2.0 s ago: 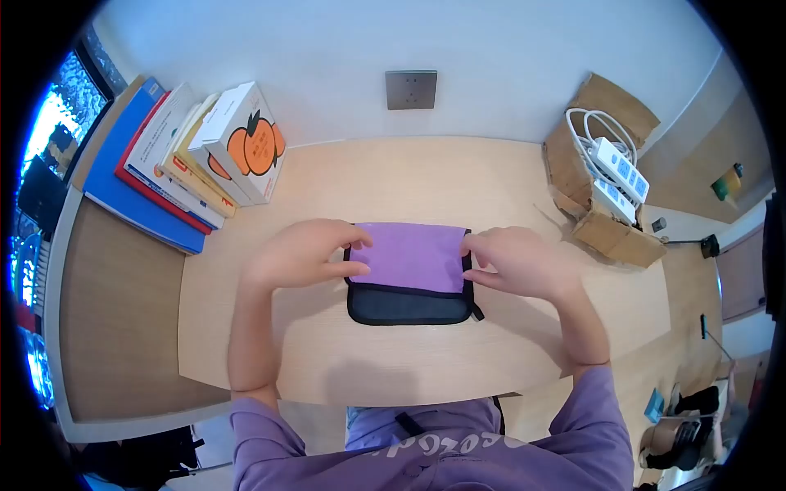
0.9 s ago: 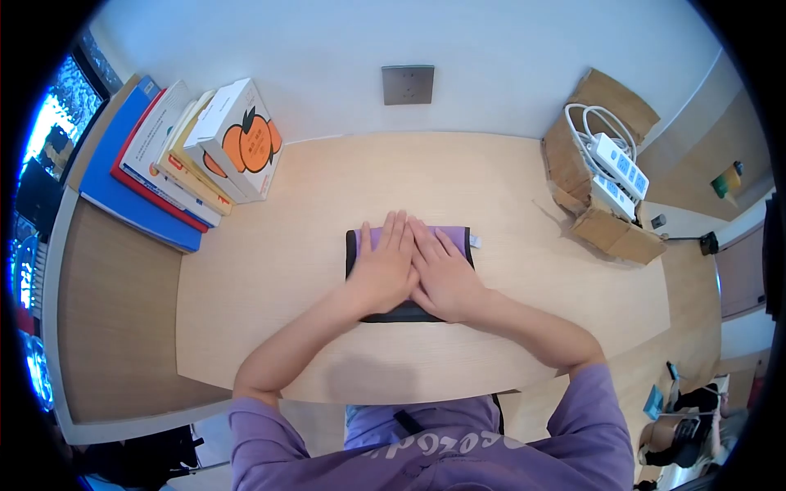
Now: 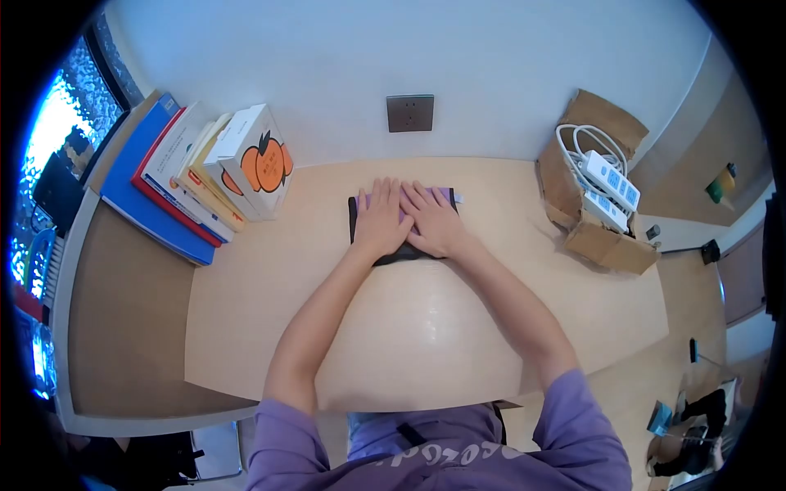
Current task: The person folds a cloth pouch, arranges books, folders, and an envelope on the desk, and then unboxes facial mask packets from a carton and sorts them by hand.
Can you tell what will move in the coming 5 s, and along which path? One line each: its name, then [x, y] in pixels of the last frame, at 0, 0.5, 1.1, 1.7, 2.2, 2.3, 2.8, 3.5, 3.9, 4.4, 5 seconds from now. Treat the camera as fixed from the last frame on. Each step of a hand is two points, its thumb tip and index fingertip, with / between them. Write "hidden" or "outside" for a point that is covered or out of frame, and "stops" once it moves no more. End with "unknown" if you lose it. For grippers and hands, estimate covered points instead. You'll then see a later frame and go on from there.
purple cloth with black trim: [404, 223] [414, 311] [408, 225] [413, 221] [420, 195] [420, 211] [414, 210] [422, 294] [415, 198] [414, 194] [412, 226]
left hand: [409, 217]/[394, 180] [422, 318]/[420, 265] [402, 207]/[398, 181] [371, 195]/[366, 188] [383, 208]/[386, 195] [399, 203]/[405, 185] [417, 211]/[406, 185] [422, 327]/[417, 275] [411, 215]/[411, 178] [406, 219]/[412, 180] [411, 240]/[403, 204]
right hand: [404, 230]/[402, 190] [415, 338]/[415, 285] [418, 220]/[417, 192] [453, 198]/[449, 184] [501, 189]/[499, 191] [489, 184]/[484, 182] [424, 214]/[424, 187] [428, 315]/[430, 272] [419, 208]/[421, 179] [420, 207]/[422, 179] [415, 233]/[420, 199]

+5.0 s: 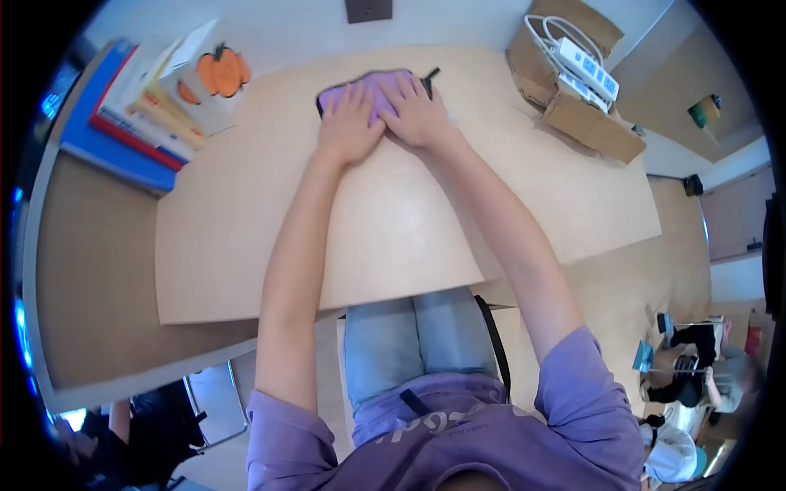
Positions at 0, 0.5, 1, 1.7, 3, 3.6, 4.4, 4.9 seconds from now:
purple cloth with black trim: [377, 104] [392, 189] [405, 247] [393, 123] [402, 106] [402, 149] [414, 133] [386, 142]
left hand: [377, 120]/[366, 86] [394, 211]/[378, 164] [404, 274]/[391, 222] [400, 139]/[386, 101] [337, 110]/[332, 109] [346, 133]/[338, 113] [369, 125]/[360, 132] [296, 113]/[310, 102]
right hand: [381, 111]/[384, 81] [403, 199]/[404, 157] [413, 259]/[418, 213] [404, 130]/[403, 100] [469, 79]/[473, 67] [446, 108]/[449, 91] [470, 79]/[467, 80] [455, 81]/[442, 88]

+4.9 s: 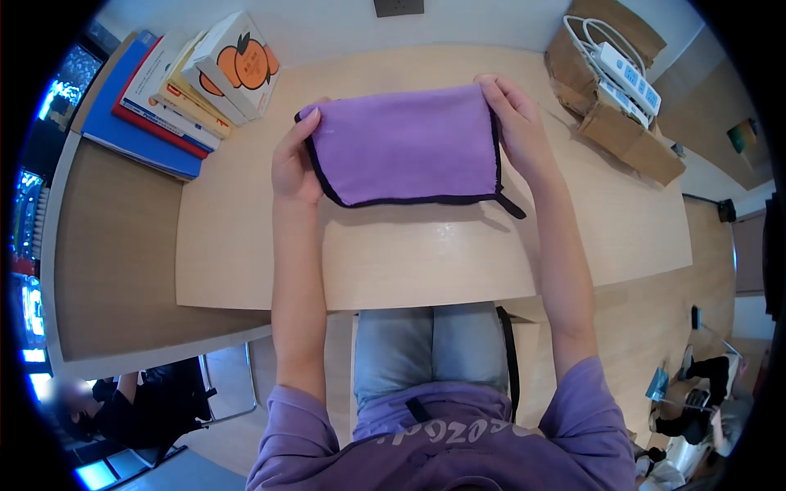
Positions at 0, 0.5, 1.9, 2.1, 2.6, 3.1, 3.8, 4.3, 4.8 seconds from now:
purple cloth with black trim: [405, 147] [406, 165] [439, 156] [437, 156] [443, 166] [445, 166] [200, 333] stops
brown paper envelope: [102, 79] [102, 79] [102, 79] [102, 79] [102, 79] [102, 79] [102, 79] [102, 79] [154, 82]
blue folder: [117, 117] [117, 117] [117, 117] [117, 117] [117, 117] [117, 117] [117, 117] [117, 117] [165, 86]
red folder with white book: [144, 103] [144, 103] [144, 103] [144, 103] [144, 103] [144, 103] [144, 103] [144, 103] [187, 81]
left hand: [311, 113]/[327, 101] [353, 132]/[336, 110] [429, 206]/[451, 181] [439, 184]/[447, 165] [420, 142]/[409, 120] [380, 126]/[380, 115] [174, 275]/[163, 248] [155, 138]/[141, 139] [191, 119]/[178, 116]
right hand: [483, 83]/[469, 90] [444, 136]/[441, 124] [452, 138]/[465, 92] [459, 133]/[470, 96] [458, 135]/[456, 126] [474, 117]/[470, 108] [466, 125]/[460, 112] [466, 126]/[460, 114] [461, 121]/[457, 117]

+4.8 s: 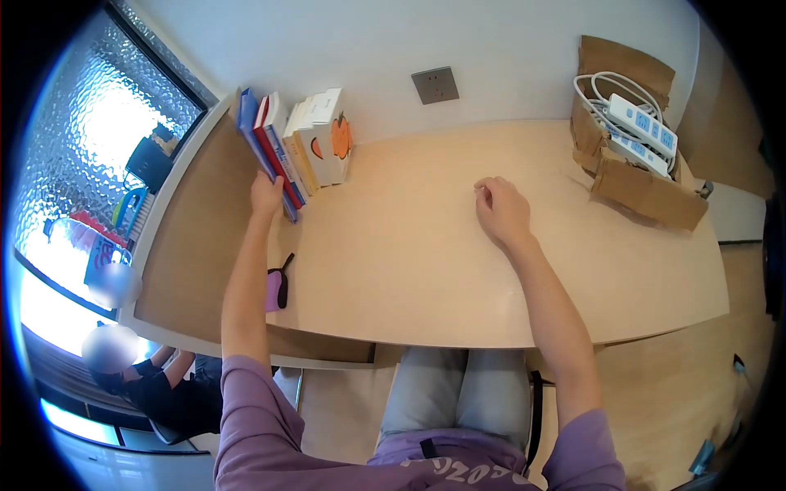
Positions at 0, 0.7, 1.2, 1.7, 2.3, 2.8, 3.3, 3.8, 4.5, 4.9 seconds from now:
brown paper envelope: [249, 141] [308, 170] [396, 234] [440, 319] stops
blue folder: [259, 147] [342, 117] [457, 162] [358, 299] stops
red folder with white book: [276, 147] [288, 158] [302, 171] [302, 171] [312, 159] [337, 181] [451, 227] [439, 264] stops
white and cream notebooks: [296, 150] [296, 150] [296, 150] [296, 150] [296, 150] [296, 150] [296, 150] [333, 158] [381, 149] [453, 216]
left hand: [279, 177]/[269, 173] [343, 173]/[333, 174] [462, 231]/[452, 233] [336, 177]/[308, 149] [318, 190]/[294, 163] [337, 230]/[315, 190] [449, 270]/[460, 232] [335, 194]/[317, 165] [369, 189]/[369, 160] [381, 177]/[373, 144]
right hand: [484, 194]/[482, 191] [486, 195]/[482, 189] [488, 189]/[484, 187] [495, 186]/[491, 183] [495, 185]/[490, 180] [492, 185]/[487, 180] [524, 176]/[519, 172] stops

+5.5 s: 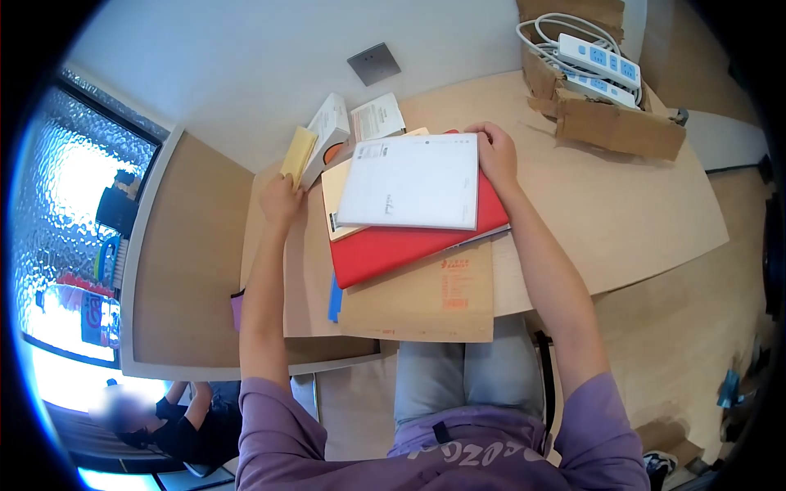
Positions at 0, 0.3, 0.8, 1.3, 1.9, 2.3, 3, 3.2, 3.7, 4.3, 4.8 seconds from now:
yellow notebook: [298, 155] [312, 143] [399, 139] stops
white box with orange fruit print: [325, 135] [325, 135] [325, 135] [325, 135] [305, 144] [296, 149] [302, 157] stops
left hand: [301, 188]/[290, 183] [311, 171]/[305, 160] [394, 194]/[400, 172] [325, 155]/[317, 133] [340, 164]/[300, 142] [340, 159]/[307, 133] [277, 127]/[244, 103] [397, 293]/[388, 256] [470, 322]/[486, 281] [437, 336]/[449, 308] [437, 333]/[451, 303]
right hand: [479, 133]/[468, 132] [479, 133]/[469, 133] [484, 132]/[471, 130] [485, 128]/[474, 124] [486, 130]/[474, 130] [492, 131]/[480, 130] [488, 129]/[477, 129] [486, 129]/[476, 130] [484, 132]/[471, 133] [483, 128]/[472, 131] [473, 111]/[474, 96]

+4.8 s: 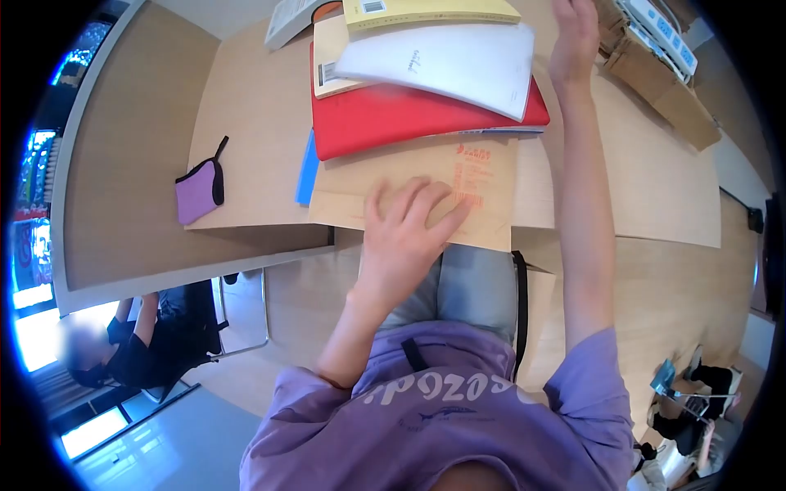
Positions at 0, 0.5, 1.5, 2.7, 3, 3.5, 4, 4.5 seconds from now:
brown paper envelope: [415, 184] [414, 190] [423, 198] [397, 227] [368, 264] [311, 186] [318, 2] [418, 9]
red folder with white book: [405, 118] [405, 118] [402, 109] [402, 91] [403, 91] [404, 91] [422, 93] [422, 93]
white and cream notebooks: [430, 64] [430, 64] [430, 56] [441, 39] [444, 40] [447, 33] [484, 50] [484, 50]
left hand: [439, 234]/[468, 201] [438, 223]/[458, 196] [435, 260]/[452, 206] [391, 299]/[416, 260] [327, 356]/[332, 324] [142, 304]/[121, 260] [176, 69]/[211, 57] outside
right hand: outside [426, 124]/[390, 87] [424, 117]/[400, 73] [421, 108]/[409, 67] [419, 107]/[409, 69] [414, 96]/[413, 66] [503, 27]/outside [550, 21]/[513, 3]

